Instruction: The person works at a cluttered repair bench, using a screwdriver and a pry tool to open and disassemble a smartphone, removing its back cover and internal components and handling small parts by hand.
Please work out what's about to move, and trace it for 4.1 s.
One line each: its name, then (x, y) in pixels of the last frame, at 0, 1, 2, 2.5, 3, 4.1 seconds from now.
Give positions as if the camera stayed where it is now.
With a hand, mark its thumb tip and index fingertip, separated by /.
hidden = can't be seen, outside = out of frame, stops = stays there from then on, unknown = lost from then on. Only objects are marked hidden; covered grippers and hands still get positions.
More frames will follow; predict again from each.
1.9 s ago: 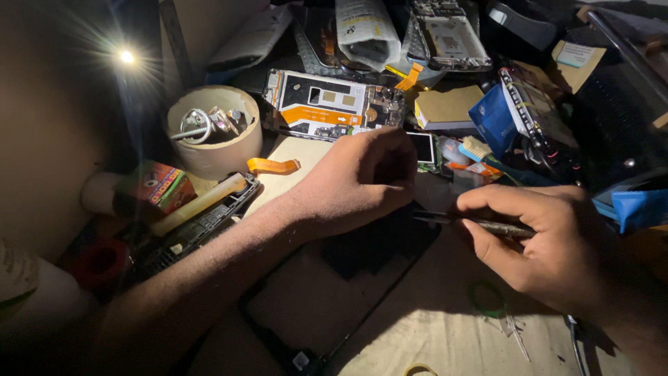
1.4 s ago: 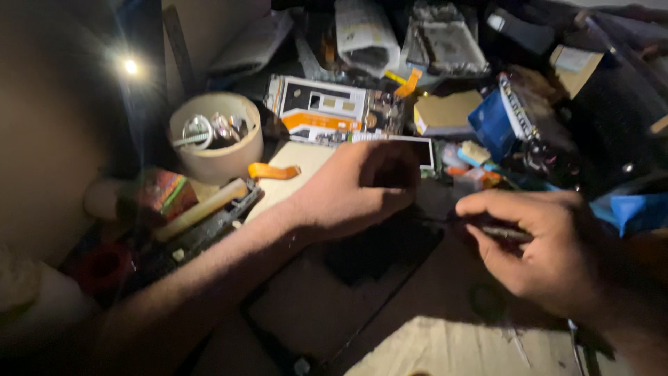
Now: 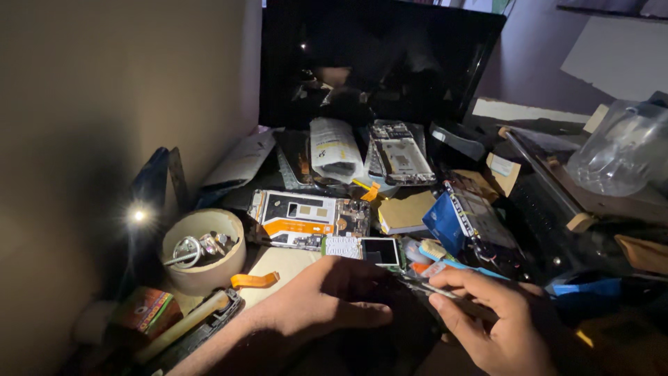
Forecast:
black smartphone mid-frame: (365, 347) (366, 350) (380, 356) (372, 347) (365, 363) (348, 363)
metal tweezers: (453, 298) (463, 294) (440, 290) (443, 301) (446, 312) (430, 323)
left hand: (388, 318)/(405, 292) (393, 314)/(407, 295) (409, 332)/(424, 308) (369, 320)/(372, 295) (369, 345)/(382, 305) outside/(384, 316)
right hand: (437, 300)/(438, 284) (442, 298)/(442, 282) (438, 303)/(448, 310) (447, 324)/(442, 298) (439, 323)/(436, 305) (429, 332)/(415, 305)

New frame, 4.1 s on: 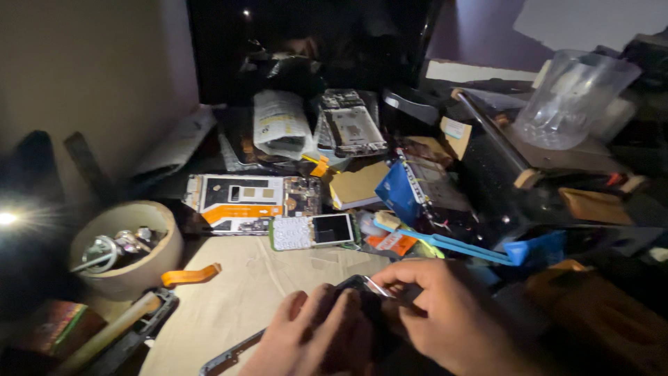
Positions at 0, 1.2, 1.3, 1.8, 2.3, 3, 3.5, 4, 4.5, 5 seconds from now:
black smartphone mid-frame: (311, 345) (301, 348) (299, 347) (300, 359) (300, 359) (300, 359) (300, 359) (299, 353) (300, 358) (296, 360)
metal tweezers: (388, 296) (373, 281) (372, 280) (378, 288) (378, 291) (379, 289) (380, 289) (374, 284) stops
left hand: (350, 364)/(344, 294) (334, 370)/(350, 316) (329, 365)/(338, 339) (335, 367)/(335, 350) outside outside outside (324, 333)/(321, 321) outside/(353, 331) outside/(352, 325)
right hand: (388, 305)/(373, 279) (384, 297)/(374, 274) (379, 296)/(371, 275) (370, 304)/(367, 272) (367, 306)/(367, 276) (373, 303)/(373, 274) (372, 307)/(372, 275) stops

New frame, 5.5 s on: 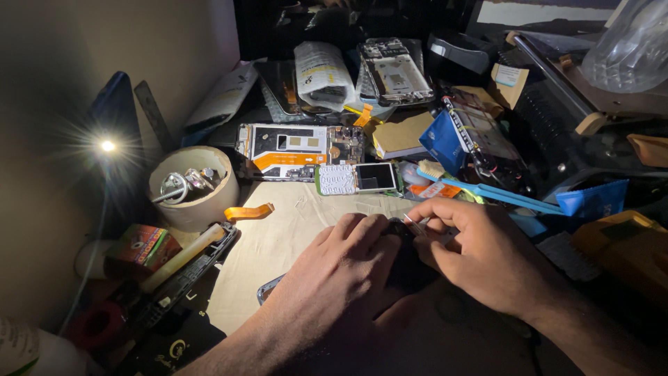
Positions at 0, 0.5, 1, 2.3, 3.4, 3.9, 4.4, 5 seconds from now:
black smartphone mid-frame: (344, 283) (343, 284) (343, 285) (337, 286) (337, 294) stops
metal tweezers: (415, 227) (416, 229) (415, 229) (507, 232) (424, 247) (437, 253) (433, 250) (427, 250)
left hand: (405, 308)/(389, 248) (410, 312)/(385, 248) (411, 310)/(391, 243) (393, 315)/(382, 266) (374, 308)/(382, 268) (407, 313)/(391, 265) (381, 310)/(389, 294) (394, 314)/(383, 291)
right hand: (420, 247)/(409, 227) (419, 244)/(408, 224) (416, 245)/(405, 225) (467, 189)/(448, 190) (422, 261)/(418, 256) (440, 267)/(433, 263) (443, 256)/(422, 254) (426, 263)/(410, 253)

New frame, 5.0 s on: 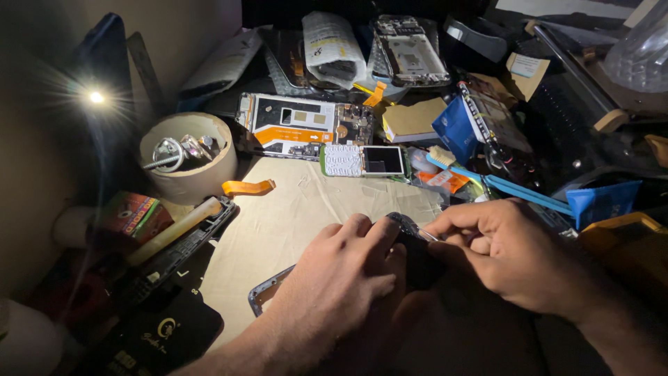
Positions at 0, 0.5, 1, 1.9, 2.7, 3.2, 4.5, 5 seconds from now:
black smartphone mid-frame: (344, 280) (342, 281) (341, 278) (333, 260) (334, 229) (338, 218) hidden hidden
left hand: (399, 302)/(388, 278) (422, 308)/(389, 287) (418, 307)/(385, 292) (406, 290)/(378, 199) (355, 241)/(375, 201) (350, 236)/(358, 196) unknown
right hand: (432, 252)/(415, 241) (426, 248)/(412, 239) (428, 245)/(416, 230) (442, 245)/(421, 213) (447, 222)/(458, 192) (452, 213)/(444, 197) unknown

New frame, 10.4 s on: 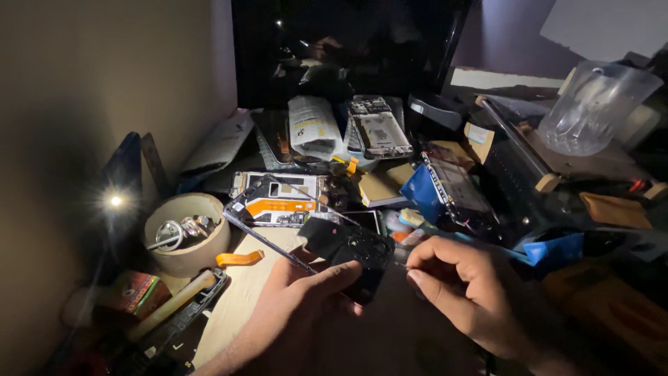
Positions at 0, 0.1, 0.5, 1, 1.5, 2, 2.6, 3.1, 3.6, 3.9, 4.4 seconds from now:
black smartphone mid-frame: (308, 237) (311, 238) (352, 255) (356, 256) (358, 256) (362, 266) (358, 320) stops
metal tweezers: (407, 267) (414, 266) (431, 270) (454, 275) (460, 276) (468, 277) (401, 277) (395, 276) (400, 276) (397, 275) (404, 274)
left hand: (350, 261)/(348, 257) (354, 264)/(353, 254) (374, 308)/(383, 287) (371, 315)/(385, 292) (368, 313)/(375, 301) (374, 275)/(387, 284) (361, 268)/(345, 261) (373, 322)/(381, 279) (368, 310)/(379, 284) (368, 302)/(374, 282) (366, 298)/(371, 283)
right hand: (414, 280)/(415, 277) (421, 275)/(417, 277) (429, 267)/(417, 271) (453, 258)/(441, 262) (463, 236)/(444, 245) (473, 245)/(457, 243) (475, 233)/(466, 227) (458, 256)/(452, 253) (437, 272)/(422, 259) (427, 276)/(415, 254) (431, 272)/(442, 271)

